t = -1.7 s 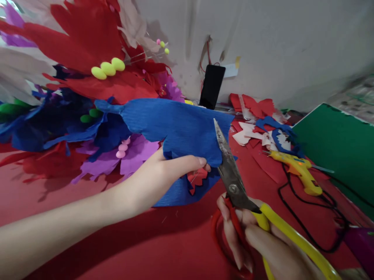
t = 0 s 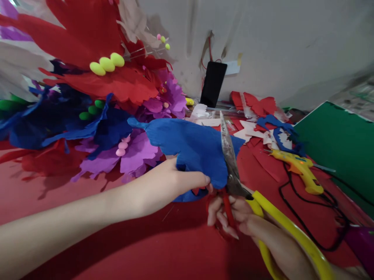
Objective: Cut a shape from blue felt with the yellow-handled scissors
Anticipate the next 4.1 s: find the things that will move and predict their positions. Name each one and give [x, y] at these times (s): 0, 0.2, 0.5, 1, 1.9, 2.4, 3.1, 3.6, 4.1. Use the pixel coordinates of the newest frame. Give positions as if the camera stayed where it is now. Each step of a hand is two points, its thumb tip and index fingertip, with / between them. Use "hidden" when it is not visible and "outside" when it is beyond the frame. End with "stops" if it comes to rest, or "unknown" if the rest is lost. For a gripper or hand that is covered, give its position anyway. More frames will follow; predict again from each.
yellow and red handled scissors: [240, 189] [239, 188] [241, 188] [240, 191] [255, 165] [250, 164] [242, 161] [234, 165] [232, 165]
blue felt butterfly-wing pattern: [190, 146] [190, 148] [193, 139] [196, 148] [193, 152] [201, 156] [207, 134] stops
blue felt wing cutout: hidden hidden hidden hidden hidden hidden [194, 219] [192, 219] [188, 211]
blue felt offcut: [192, 193] [191, 193] [190, 195] [194, 200] [198, 197] [208, 193] [220, 187] stops
left hand: [213, 179]/[208, 188] [213, 181]/[209, 189] [210, 179]/[207, 185] [214, 187]/[211, 198] [212, 187]/[214, 195] unknown
right hand: [225, 209]/[210, 214] [220, 205]/[206, 199] [222, 204]/[217, 222] [229, 213]/[235, 240] [237, 174]/[228, 179] [233, 175]/[255, 198] [226, 163]/[236, 170] [231, 167]/[233, 164] [234, 167]/[233, 162]

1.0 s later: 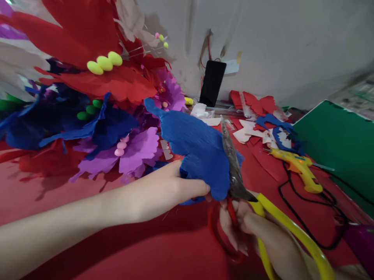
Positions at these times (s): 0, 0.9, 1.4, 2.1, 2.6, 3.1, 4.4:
yellow and red handled scissors: [240, 191] [252, 164] [246, 163] [239, 160] [231, 164] [230, 165] [227, 172]
blue felt butterfly-wing pattern: [196, 148] [191, 152] [198, 155] [202, 136] stops
blue felt wing cutout: hidden hidden hidden [189, 218] [186, 218] [182, 210] [207, 166]
blue felt offcut: [193, 199] [198, 197] [208, 192] [220, 186] [220, 186] [220, 186] [214, 228]
right hand: [229, 212]/[235, 239] [236, 173]/[227, 179] [233, 174]/[254, 197] [226, 162]/[235, 169] [230, 167]/[233, 163] [233, 166]/[233, 161] [220, 206]/[200, 170]

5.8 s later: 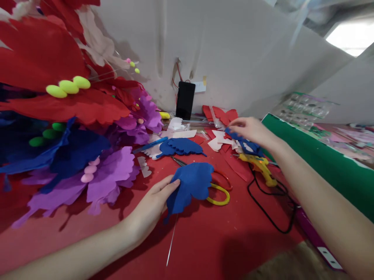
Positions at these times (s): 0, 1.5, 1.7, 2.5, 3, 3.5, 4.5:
blue felt wing cutout: [190, 184] [181, 149] stops
white wing templates with blue outline: [183, 134] [183, 134] [183, 134] [185, 129] [190, 133] [182, 183] [183, 181]
left hand: [184, 180]/[189, 177] [188, 199]/[196, 219] [188, 199]/[196, 218] [188, 200]/[196, 220] [186, 193]/[188, 188] [174, 173]/[179, 177] [173, 175]/[179, 185]
right hand: [222, 125]/[217, 129] [171, 132]/[175, 131] [167, 134]/[170, 133] [174, 123]/[176, 124] [183, 124]/[183, 122] [180, 163]/[179, 167] [188, 188]/[186, 192]

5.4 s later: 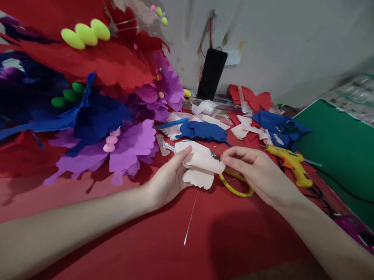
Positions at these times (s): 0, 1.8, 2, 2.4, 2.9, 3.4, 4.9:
white wing templates with blue outline: [199, 163] [213, 191] [215, 192] [216, 192] [217, 192] [218, 193] [217, 166]
left hand: [192, 148]/[206, 161] [213, 177]/[208, 198] [212, 179]/[208, 200] [213, 181]/[207, 201] [210, 184]/[204, 201] [210, 183]/[206, 199] [196, 148]/[207, 139]

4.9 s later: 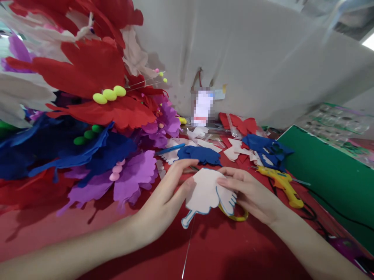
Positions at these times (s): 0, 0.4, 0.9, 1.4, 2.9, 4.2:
white wing templates with blue outline: [209, 192] [216, 182] [213, 190] [216, 193] [218, 200] [205, 222]
left hand: [191, 178]/[200, 169] [193, 203]/[214, 192] [197, 194]/[200, 198] [197, 197]/[198, 202] [193, 196]/[197, 207] [215, 219]/[195, 217]
right hand: [214, 182]/[213, 181] [213, 177]/[206, 174] [212, 185]/[201, 175] [213, 188]/[200, 178] [217, 186]/[207, 180] [213, 206]/[204, 190]

